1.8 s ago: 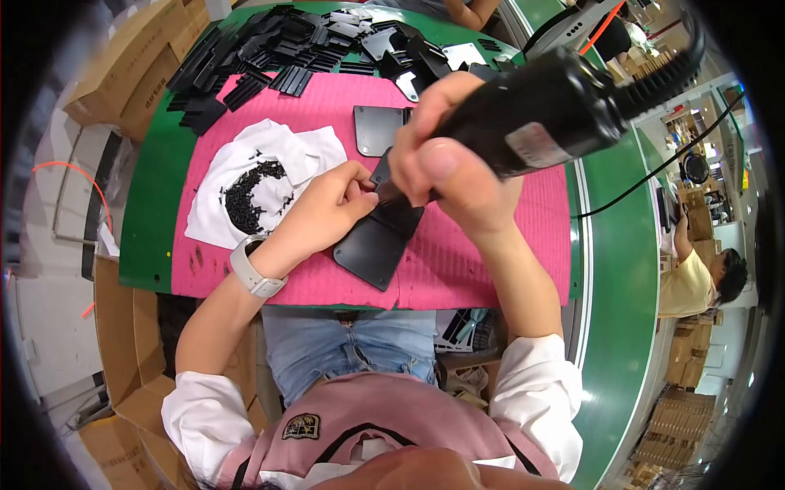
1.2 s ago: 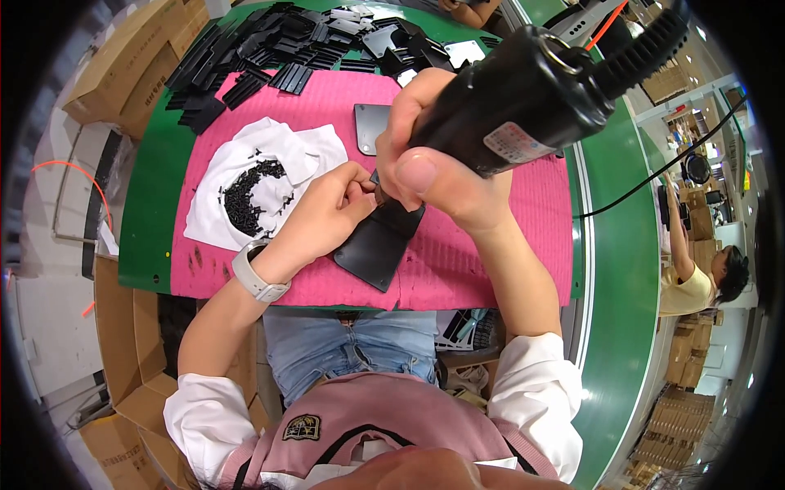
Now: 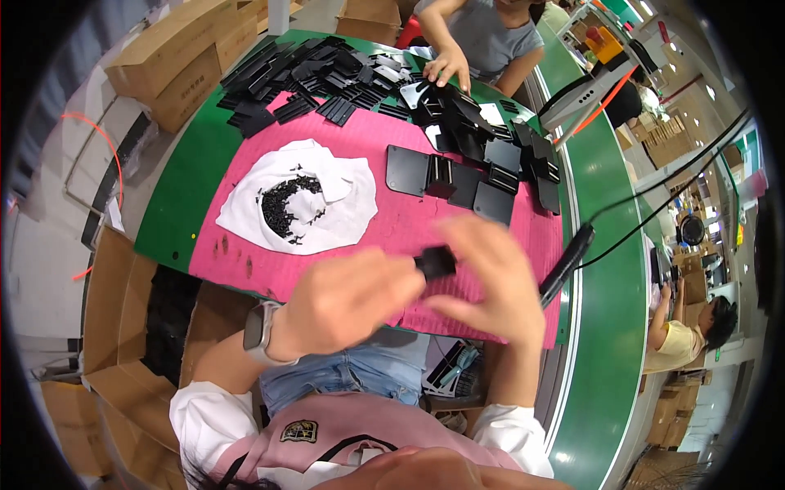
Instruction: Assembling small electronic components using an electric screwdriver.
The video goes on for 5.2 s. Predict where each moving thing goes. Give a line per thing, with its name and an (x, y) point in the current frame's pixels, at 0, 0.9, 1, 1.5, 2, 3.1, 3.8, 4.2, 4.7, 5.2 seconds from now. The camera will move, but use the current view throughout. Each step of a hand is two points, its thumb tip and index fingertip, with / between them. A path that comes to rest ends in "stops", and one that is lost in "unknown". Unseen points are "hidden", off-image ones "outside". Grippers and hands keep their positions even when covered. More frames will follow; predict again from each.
black electric screwdriver: (565, 263) (565, 263) (565, 263) (565, 263) (565, 263) (565, 263) (565, 263) (565, 263) (561, 257) (575, 249)
black folding stand: (432, 263) (120, 316) (138, 339) hidden hidden hidden hidden hidden hidden hidden
black folding stand: (435, 178) (435, 178) (432, 174) (342, 199) (303, 157) (342, 184) (362, 224) (381, 233) stops
small black ridged plate: hidden hidden hidden hidden hidden (344, 184) (379, 211) (387, 228) stops
left hand: (396, 286)/(405, 274) (103, 317)/(112, 313) (120, 331)/(128, 332) (317, 208)/(330, 179) (291, 144)/(316, 131) (310, 149)/(339, 155) (374, 207)/(377, 188) (331, 184)/(327, 177) (301, 179)/(294, 178) (299, 185)/(292, 181)
right hand: (438, 301)/(442, 226) (435, 188)/(441, 142) (444, 195)/(442, 147) (382, 224)/(339, 187) (351, 109)/(356, 86) (365, 180)/(357, 167) (409, 191)/(414, 183) (569, 265)/(569, 264) (556, 243)/(581, 239) (570, 241)/(577, 219)

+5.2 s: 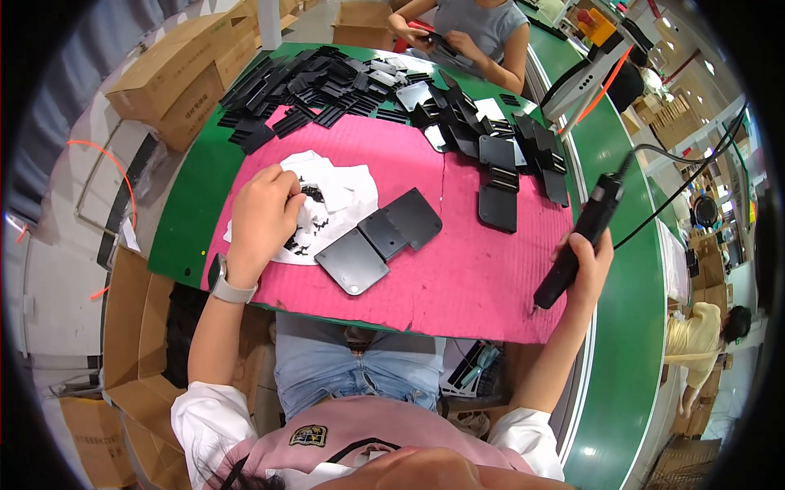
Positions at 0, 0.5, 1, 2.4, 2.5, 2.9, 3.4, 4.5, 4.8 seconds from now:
black electric screwdriver: (579, 241) (560, 180) (522, 121) (452, 123) (439, 121) (436, 130) (440, 147) (502, 178) (503, 186)
black folding stand: (380, 239) (380, 239) (380, 239) (384, 245) (379, 246) (371, 244) (364, 248) (379, 236) (379, 236)
left hand: (300, 199)/(292, 195) (294, 182)/(289, 179) (354, 183)/(366, 177) (379, 294)/(369, 209) (367, 320)/(376, 238) (347, 278)/(373, 243) (359, 280)/(375, 241) (358, 245)/(367, 245) (368, 249)/(363, 242)
right hand: (576, 233)/(581, 209) (558, 197)/(544, 134) (578, 148)/(550, 59) (468, 137)/(444, 107) (428, 156)/(420, 121) (387, 195)/(400, 158) (371, 219)/(381, 182) (591, 169)/(536, 117) (592, 180)/(533, 126)

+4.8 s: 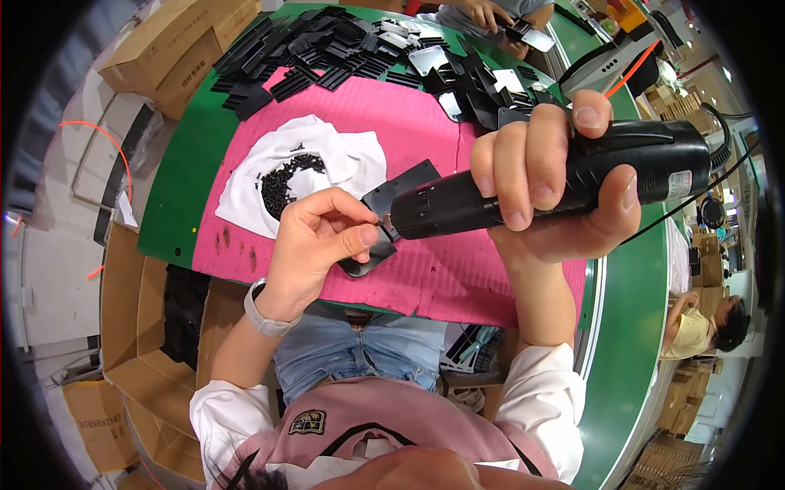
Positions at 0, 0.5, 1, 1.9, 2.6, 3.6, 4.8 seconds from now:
black electric screwdriver: (558, 181) (555, 190) (459, 106) (391, 80) (594, 217) (596, 237) (596, 237)
black folding stand: (388, 214) (388, 214) (386, 225) (389, 221) (115, 257) hidden hidden
black folding stand: hidden hidden (523, 160) (523, 160) (523, 160) (423, 192) (368, 180)
left hand: (375, 230)/(369, 221) (371, 226)/(378, 214) (405, 268)/(364, 185) (392, 254)/(364, 187) (130, 257)/(118, 265) (421, 179)/(427, 163) (352, 147)/(369, 149)
right hand: (650, 189)/(596, 113) (645, 210)/(596, 125) (420, 92)/(416, 67) (328, 136)/(350, 112) (580, 228)/(607, 212) (427, 226)/(462, 152) (394, 184)/(383, 157)

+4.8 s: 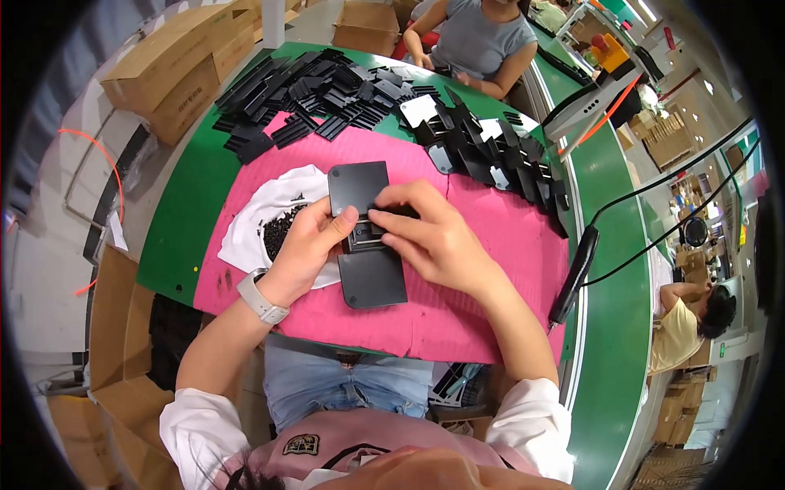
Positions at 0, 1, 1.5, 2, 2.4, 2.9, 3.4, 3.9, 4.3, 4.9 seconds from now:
black electric screwdriver: (574, 274) (574, 274) (573, 275) (564, 265) (608, 252) (575, 261) (579, 226) (563, 208) (560, 207) (566, 255)
black folding stand: (365, 235) (434, 258) stops
small black ridged plate: (390, 220) (441, 252) stops
left hand: (351, 203)/(365, 203) (301, 225)/(296, 203) (294, 212)/(288, 211) (302, 204)/(298, 213) (443, 247)/(443, 248) (432, 247)/(435, 251) (430, 241)/(413, 220) (426, 243)/(410, 225) (428, 242)/(412, 227) (300, 219)/(291, 211)
right hand: (389, 239)/(380, 214) (446, 272)/(451, 250) (578, 272)/(597, 271) (558, 251)/(571, 245) (641, 245)/(630, 180) (617, 256)/(620, 213) (571, 211)/(566, 180) (520, 203)/(527, 184) (518, 202)/(521, 187) (544, 250)/(549, 216)

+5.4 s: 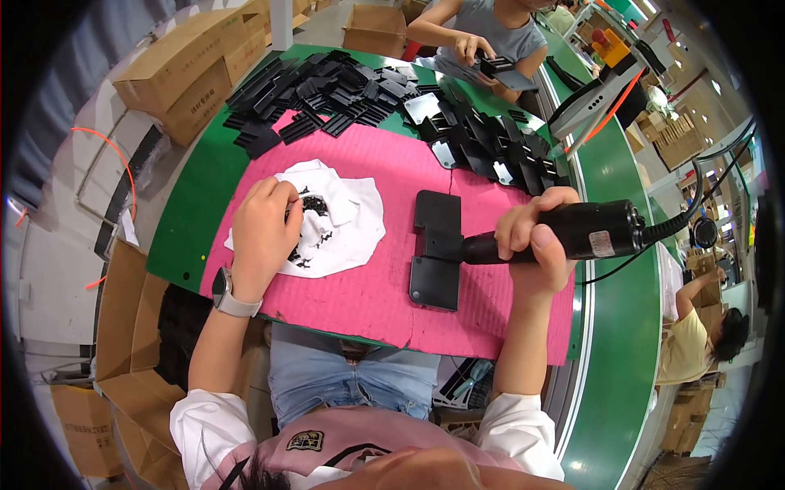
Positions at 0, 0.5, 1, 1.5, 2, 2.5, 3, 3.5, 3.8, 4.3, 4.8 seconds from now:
black electric screwdriver: (558, 235) (560, 259) (552, 258) (543, 201) (537, 185) (535, 172) (521, 173) (594, 255) (568, 248) (580, 270) (580, 270)
black folding stand: (437, 249) (437, 249) (437, 249) (437, 249) (434, 251) (434, 251) (435, 252) (277, 224) (145, 325) hidden hidden
black folding stand: hidden hidden hidden hidden hidden hidden hidden hidden hidden (494, 140) (354, 178)
left hand: (296, 202)/(291, 203) (407, 264)/(409, 256) (418, 268)/(419, 261) (410, 236)/(403, 226) (426, 238)/(415, 234) (423, 239)/(412, 235) (423, 237)/(413, 234) (241, 229)/(237, 209) (132, 331)/(142, 335) (126, 274)/(128, 263) (337, 146)/(346, 136)
right hand: (539, 229)/(542, 198) (625, 260)/(609, 213) (605, 259)/(593, 212) (543, 186)/(535, 159) (484, 181)/(493, 164) (472, 181)/(480, 162) (455, 190)/(466, 173) (563, 255)/(570, 228) (560, 249)/(584, 228) (498, 156)/(501, 124) (377, 246)/(365, 187)

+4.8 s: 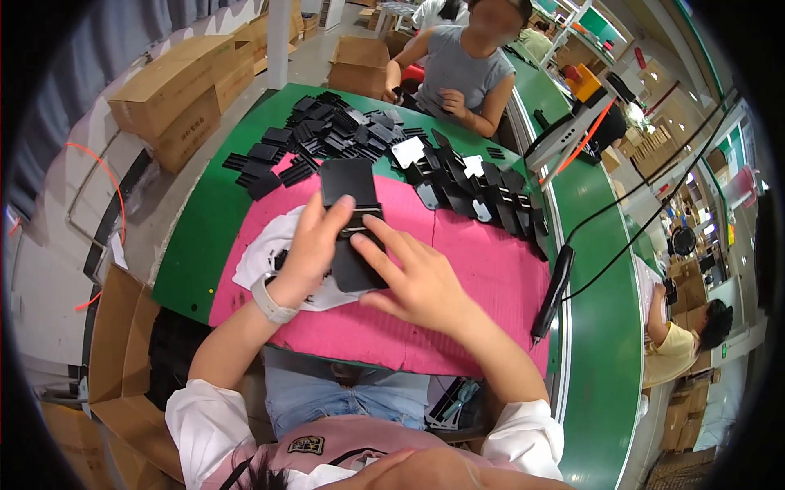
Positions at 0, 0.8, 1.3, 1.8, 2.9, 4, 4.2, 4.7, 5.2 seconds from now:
black electric screwdriver: (553, 292) (553, 292) (553, 292) (553, 292) (553, 292) (553, 292) (557, 293) (544, 267) (549, 265)
black folding stand: (355, 225) (267, 179) (273, 189) (309, 199) (385, 257) (430, 280) stops
small black ridged plate: hidden hidden hidden (379, 207) (409, 246) (436, 278) stops
bunch of black ridged plates: (350, 126) (328, 137) (344, 170) (351, 181) stops
left hand: (339, 196)/(346, 185) (253, 165)/(246, 152) (260, 171)/(259, 157) (291, 175)/(301, 163) (383, 230)/(387, 228) (309, 252)/(306, 244) (303, 241)/(302, 234) (391, 273)/(392, 271) (419, 295)/(425, 291)
right hand: (376, 285)/(365, 235) (310, 124)/(318, 109) (341, 165)/(332, 145) (383, 197)/(382, 193) (409, 269)/(413, 251) (523, 279)/(528, 267) (554, 277)/(575, 276) (547, 265)/(539, 245) (598, 284)/(568, 231)

